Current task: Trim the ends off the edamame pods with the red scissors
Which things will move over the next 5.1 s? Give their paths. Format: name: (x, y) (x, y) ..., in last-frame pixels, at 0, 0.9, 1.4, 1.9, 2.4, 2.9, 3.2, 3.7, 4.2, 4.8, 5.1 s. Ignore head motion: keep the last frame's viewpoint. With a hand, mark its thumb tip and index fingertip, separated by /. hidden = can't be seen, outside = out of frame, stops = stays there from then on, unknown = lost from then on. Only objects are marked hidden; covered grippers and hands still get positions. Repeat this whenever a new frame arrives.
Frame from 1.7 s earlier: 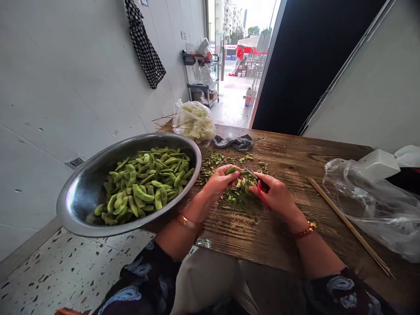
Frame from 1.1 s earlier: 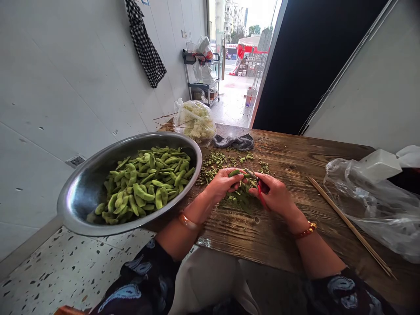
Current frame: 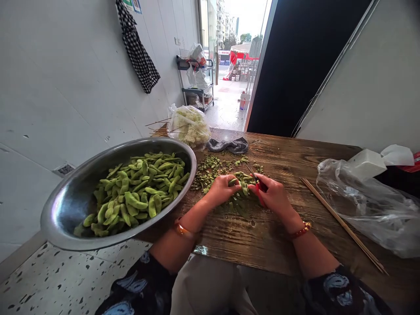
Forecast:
red-handled scissors: (257, 184) (252, 186) (253, 186) (252, 188) stops
handful of green edamame pods: (233, 182) (228, 176) (231, 178) (233, 180) (234, 181) (233, 181) (232, 181) (218, 169) (223, 173) stops
left hand: (241, 187)/(238, 188) (243, 178)/(239, 180) (244, 182)/(243, 182) (246, 181)/(244, 184) (247, 184)/(245, 186) (243, 185)/(243, 187) (241, 186)/(241, 188) (232, 172)/(226, 171) (238, 175)/(232, 175) (241, 177)/(234, 179) (236, 171)/(231, 176)
right hand: (249, 186)/(251, 176) (245, 191)/(243, 179) (246, 189)/(246, 178) (243, 193)/(245, 178) (242, 193)/(244, 180) (243, 193)/(242, 183) (243, 195)/(242, 187) (243, 191)/(245, 179) (240, 193)/(244, 178) (243, 192)/(244, 180) (244, 191)/(244, 181)

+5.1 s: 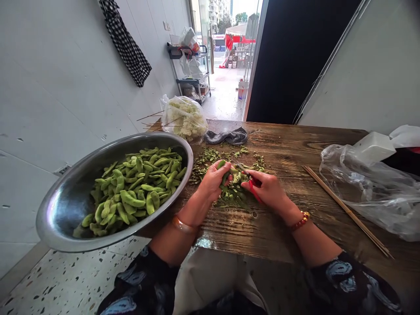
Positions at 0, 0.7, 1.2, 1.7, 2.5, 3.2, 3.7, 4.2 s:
red-handled scissors: (249, 179) (259, 173) (255, 175) stops
handful of green edamame pods: (222, 164) (240, 178) (229, 170) (232, 173) (225, 167) stops
left hand: (234, 163)/(230, 168) (246, 183)/(247, 176) (241, 171)/(239, 171) (246, 176)/(244, 176) (238, 170)/(233, 169) (238, 168)/(231, 167) (241, 170)/(234, 170) (241, 171)/(235, 171)
right hand: (243, 183)/(244, 172) (251, 173)/(251, 165) (247, 180)/(248, 168) stops

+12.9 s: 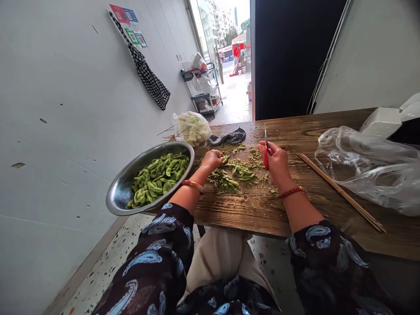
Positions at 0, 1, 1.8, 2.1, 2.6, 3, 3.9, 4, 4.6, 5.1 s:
small bunch of green edamame pods: (220, 157) (226, 159) (219, 188) (211, 172) (208, 168) (210, 169) (223, 163) (221, 162) (230, 176) (225, 168)
left hand: (223, 160)/(223, 159) (230, 165)/(229, 163) (223, 195)/(228, 191) (216, 179)/(219, 172) (216, 170)/(213, 176) (215, 171)/(217, 171) (225, 167)/(227, 166) (224, 167)/(225, 165) (232, 181)/(234, 180) (226, 172)/(228, 168)
right hand: (259, 146)/(259, 144) (256, 148)/(258, 146) (255, 148)/(256, 146) (254, 149)/(256, 147) (253, 151)/(255, 148) stops

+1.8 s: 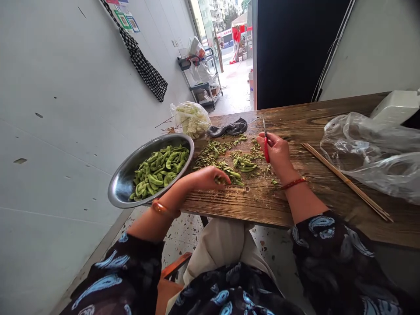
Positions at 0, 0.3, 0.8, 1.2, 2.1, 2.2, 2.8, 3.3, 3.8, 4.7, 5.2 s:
small bunch of green edamame pods: (220, 180) (212, 164) (209, 159) (210, 161) (223, 154) (222, 153) (232, 168) (225, 159) hidden hidden hidden
pile of edamame pods and trimmings: (234, 166) (234, 166) (234, 166) (234, 166) (234, 166) (234, 166) (234, 166) (234, 166) (234, 166) (227, 161) (225, 155)
left hand: (224, 186)/(229, 183) (217, 171)/(219, 164) (217, 162)/(213, 168) (216, 163)/(218, 163) (225, 159)/(227, 158) (225, 158)/(226, 157) (233, 173)/(235, 172) (227, 163)/(229, 159) (269, 228)/(265, 224) (223, 191)/(222, 190) (258, 179)/(257, 179)
right hand: (257, 138)/(258, 136) (256, 139)/(258, 137) (255, 141)/(257, 138) (254, 142)/(256, 139) (254, 141)/(256, 138) (254, 142)/(256, 138) (254, 142)/(256, 139) (253, 142)/(256, 139) (253, 144)/(256, 140) (252, 143)/(254, 139) (264, 133)/(265, 130)

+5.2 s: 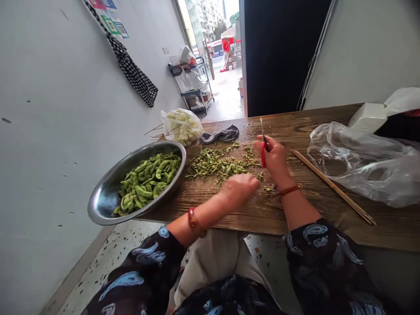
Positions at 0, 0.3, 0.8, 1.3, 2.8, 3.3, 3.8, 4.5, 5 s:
left hand: (252, 187)/(251, 188) (280, 201)/(278, 200) (261, 172)/(260, 171) (235, 171)/(233, 171) (265, 170)/(259, 164) (234, 158)/(237, 151) (222, 152)/(223, 152) (226, 158)/(226, 161) (230, 159)/(231, 159)

